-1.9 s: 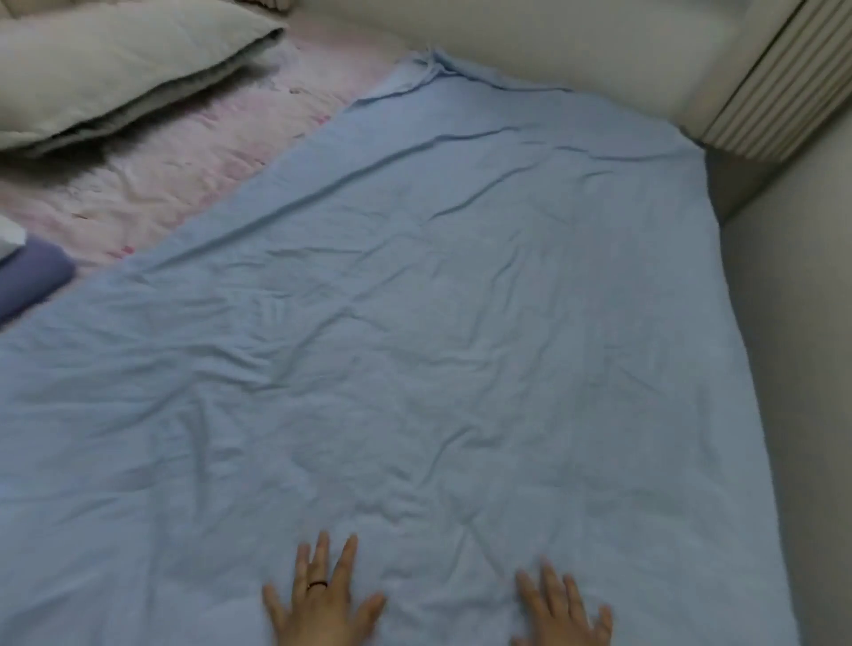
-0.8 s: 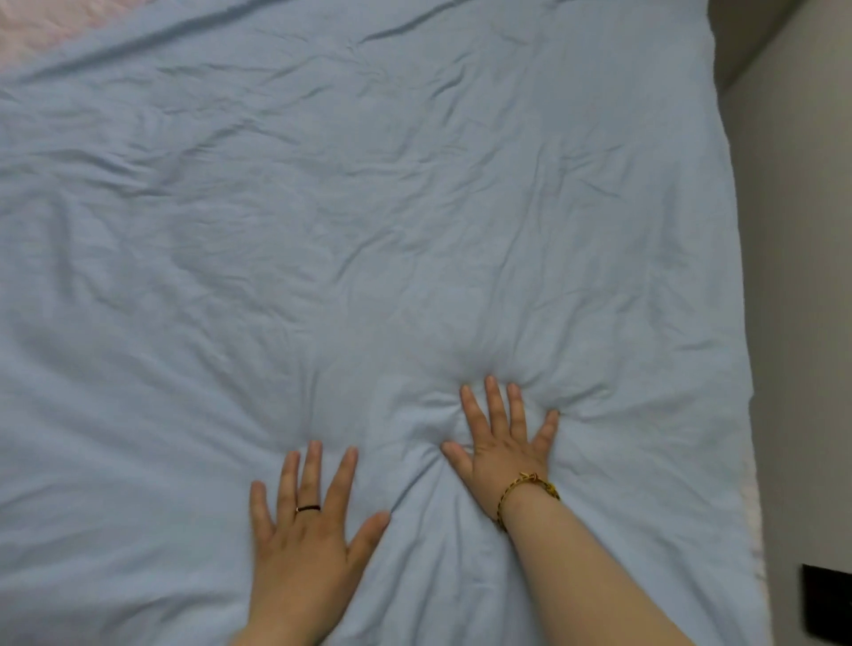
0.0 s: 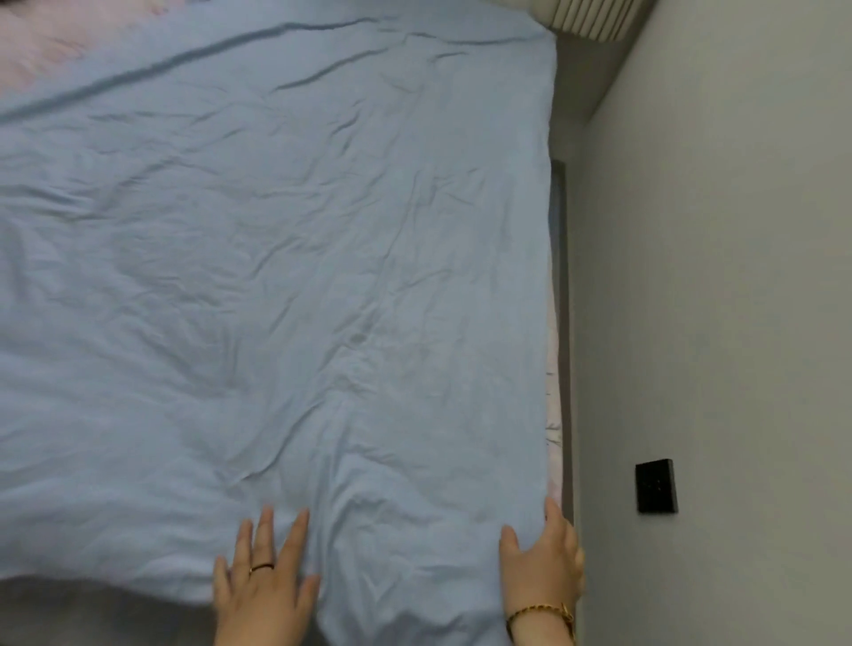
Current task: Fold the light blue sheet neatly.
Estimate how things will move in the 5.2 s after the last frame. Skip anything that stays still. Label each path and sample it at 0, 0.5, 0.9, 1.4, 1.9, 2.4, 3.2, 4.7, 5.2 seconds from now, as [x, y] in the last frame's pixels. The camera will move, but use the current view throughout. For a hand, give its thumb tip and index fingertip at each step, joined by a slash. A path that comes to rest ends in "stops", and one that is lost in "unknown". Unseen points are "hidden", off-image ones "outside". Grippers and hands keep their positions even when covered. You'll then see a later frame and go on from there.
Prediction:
light blue sheet: [286, 253] [279, 235] [245, 221] outside [219, 104] [286, 98] [249, 109] [480, 206] [230, 219]
left hand: [326, 593]/[317, 498] [520, 618]/[457, 522] [384, 576]/[380, 543] [265, 532]/[259, 602] [200, 442]/[197, 429] [226, 550]/[239, 566] [257, 566]/[176, 630] unknown
right hand: [504, 522]/[544, 485] [471, 552]/[475, 570] [459, 550]/[456, 536] [434, 530]/[438, 423] [433, 400]/[390, 200] [362, 284]/[357, 305] [383, 263]/[391, 262] [706, 419]/[670, 383] [349, 330]/[356, 297]

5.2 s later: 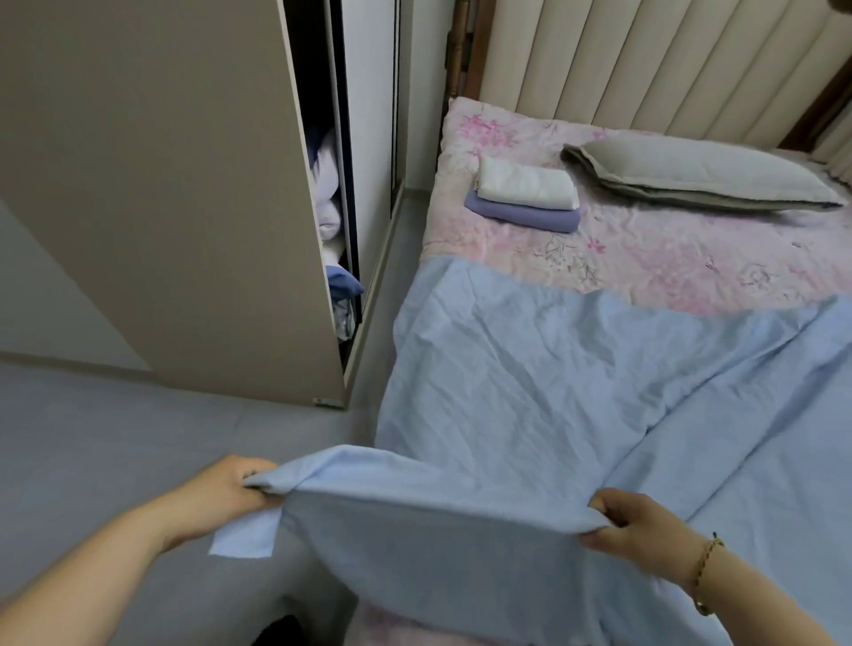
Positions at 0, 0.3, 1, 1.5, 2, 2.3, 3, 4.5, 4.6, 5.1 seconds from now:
light blue sheet: [599, 440] [564, 417] [519, 385] [546, 397] [575, 414] [587, 407] [581, 394] [675, 471] [675, 471] [787, 492]
left hand: [289, 502]/[286, 506] [327, 362]/[330, 364] [385, 252]/[384, 256] [436, 323]/[425, 307] [478, 421]/[476, 393] [476, 425]/[465, 406] [437, 440]/[454, 416] [651, 543]/[641, 500] [720, 535]/[712, 496] [829, 522]/[814, 480]
right hand: [576, 533]/[599, 531] [547, 405]/[552, 399] [527, 263]/[529, 266] [486, 325]/[493, 305] [499, 423]/[513, 407] [534, 449]/[537, 446] [597, 468]/[588, 466] [818, 615]/[817, 575] outside outside

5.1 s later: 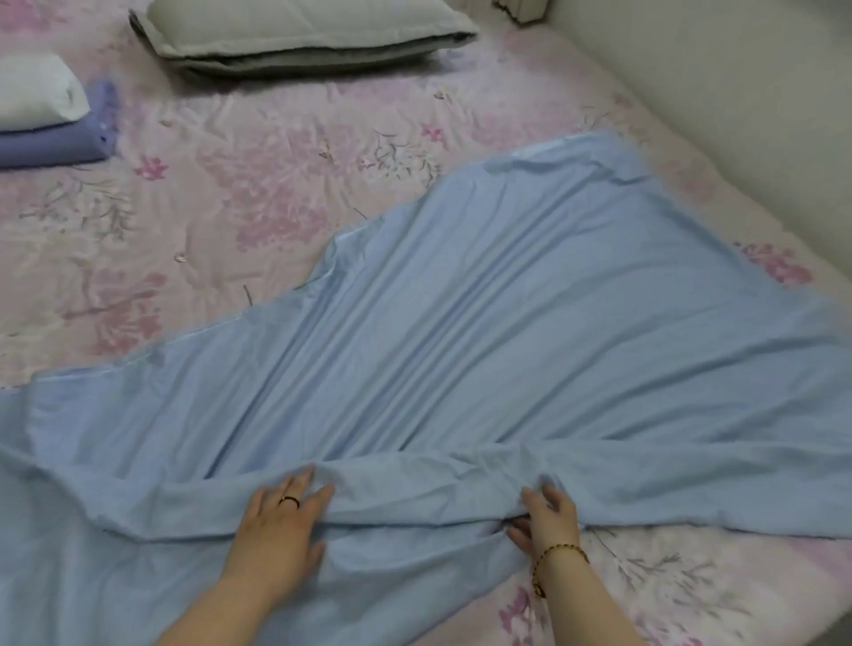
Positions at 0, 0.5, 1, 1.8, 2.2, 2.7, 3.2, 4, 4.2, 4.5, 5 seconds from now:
light blue sheet: [426, 413] [460, 396] [552, 360] [578, 282] [564, 281] [603, 269] [627, 269] [627, 269] [613, 279] [621, 278] [708, 333]
left hand: [331, 522]/[333, 457] [405, 524]/[406, 458] [619, 582]/[621, 482] [720, 333]/[690, 322] [637, 312]/[601, 309] [640, 332]/[624, 302] [639, 330]/[624, 300] [710, 322]/[645, 307] [751, 311]/[675, 295] [710, 296]/[673, 273] [839, 349]/[760, 321]
right hand: [518, 489]/[536, 483] [585, 538]/[603, 508] [768, 506]/[803, 503] [750, 229]/[744, 225] [714, 323]/[729, 307] [728, 323]/[721, 312] [714, 323]/[712, 324] [777, 301]/[792, 298] [770, 285]/[773, 275] [822, 298]/[836, 296] outside

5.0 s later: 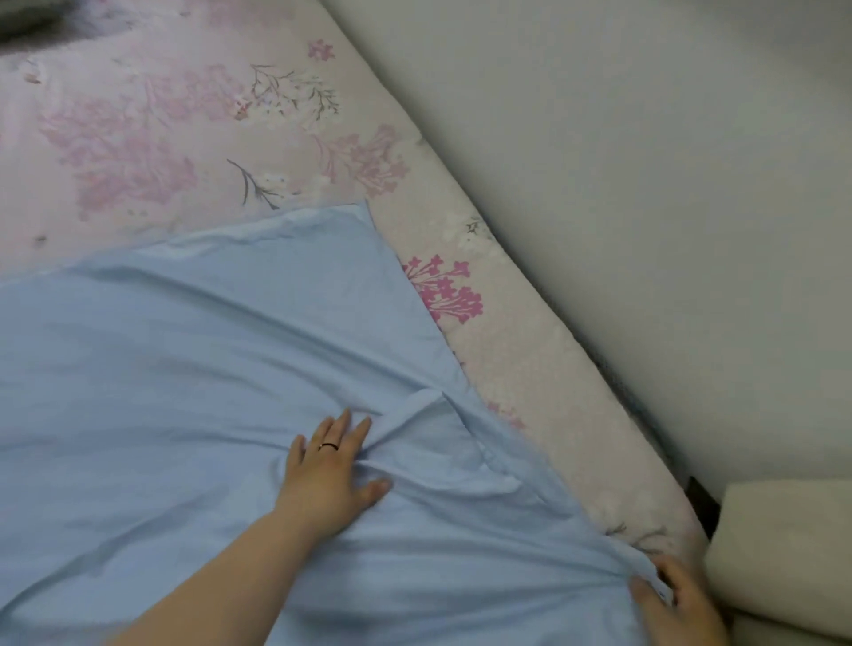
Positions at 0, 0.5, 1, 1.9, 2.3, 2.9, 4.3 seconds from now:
light blue sheet: [266, 440] [255, 423] [265, 406] [246, 373] [264, 361] [250, 367] [325, 364]
left hand: [388, 484]/[369, 402] [385, 414]/[377, 418] [338, 294]/[340, 288] [215, 273]/[227, 296] [235, 258]/[230, 246] [244, 278]/[253, 277] [375, 258]/[379, 203]
right hand: [620, 577]/[622, 565] [456, 401]/[465, 412] [389, 329]/[379, 338] [367, 245]/[361, 253] [363, 235]/[370, 248] [357, 223]/[359, 236] [387, 332]/[390, 324]

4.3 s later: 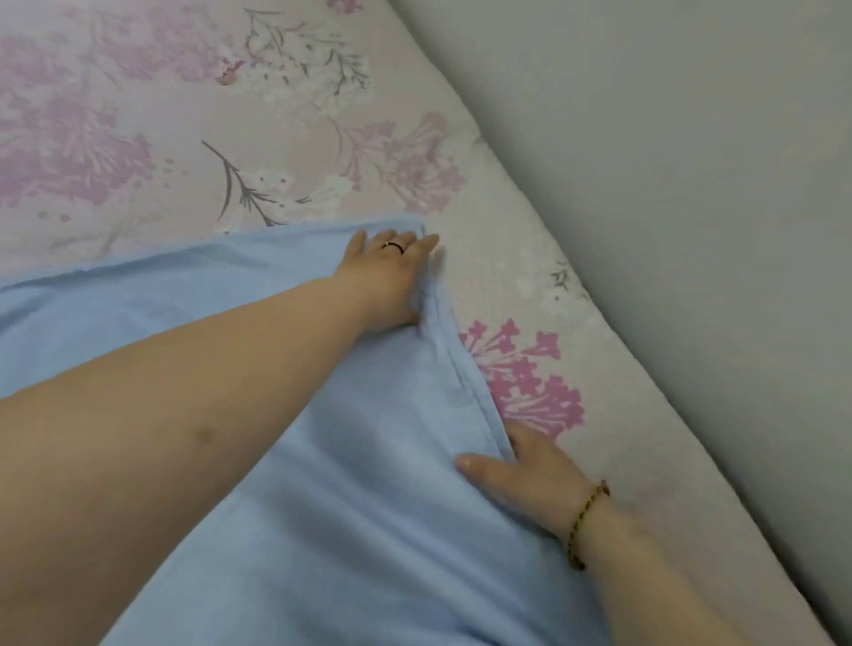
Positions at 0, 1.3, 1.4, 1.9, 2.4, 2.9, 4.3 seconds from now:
light blue sheet: [333, 453] [475, 487] [459, 479] [298, 437] [298, 437] outside outside
left hand: [419, 310]/[428, 227] [526, 276]/[513, 199] [522, 255]/[487, 173] [421, 379]/[397, 302] outside outside outside
right hand: [446, 450]/[449, 435] [741, 548]/[756, 516] [739, 502]/[784, 445] [545, 515]/[565, 436] [415, 590]/[469, 515] outside outside

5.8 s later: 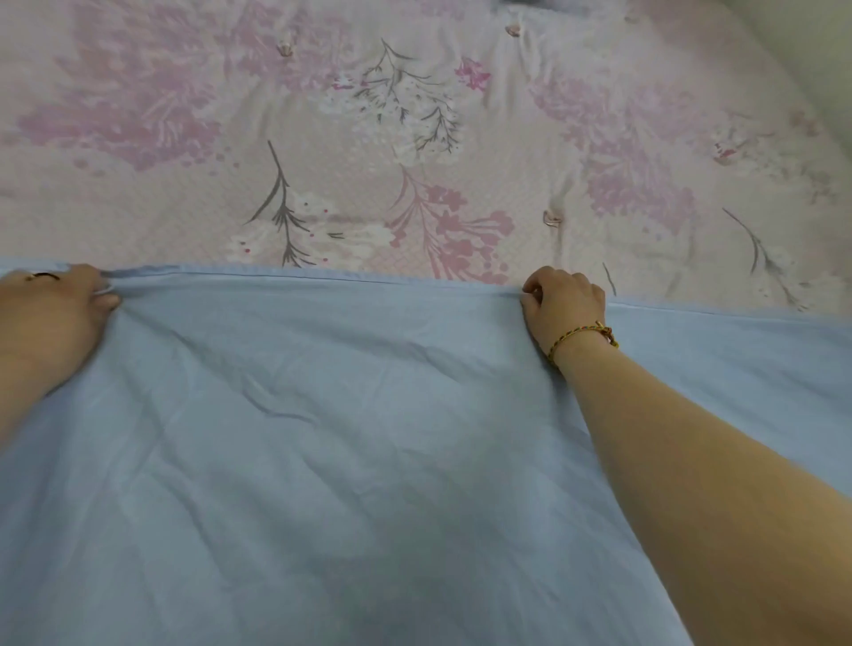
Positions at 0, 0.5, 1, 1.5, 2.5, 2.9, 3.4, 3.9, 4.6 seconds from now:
light blue sheet: [373, 459] [481, 447] [334, 505] [334, 505] outside outside outside outside outside
right hand: [534, 285]/[530, 281] [649, 299]/[634, 291] unknown

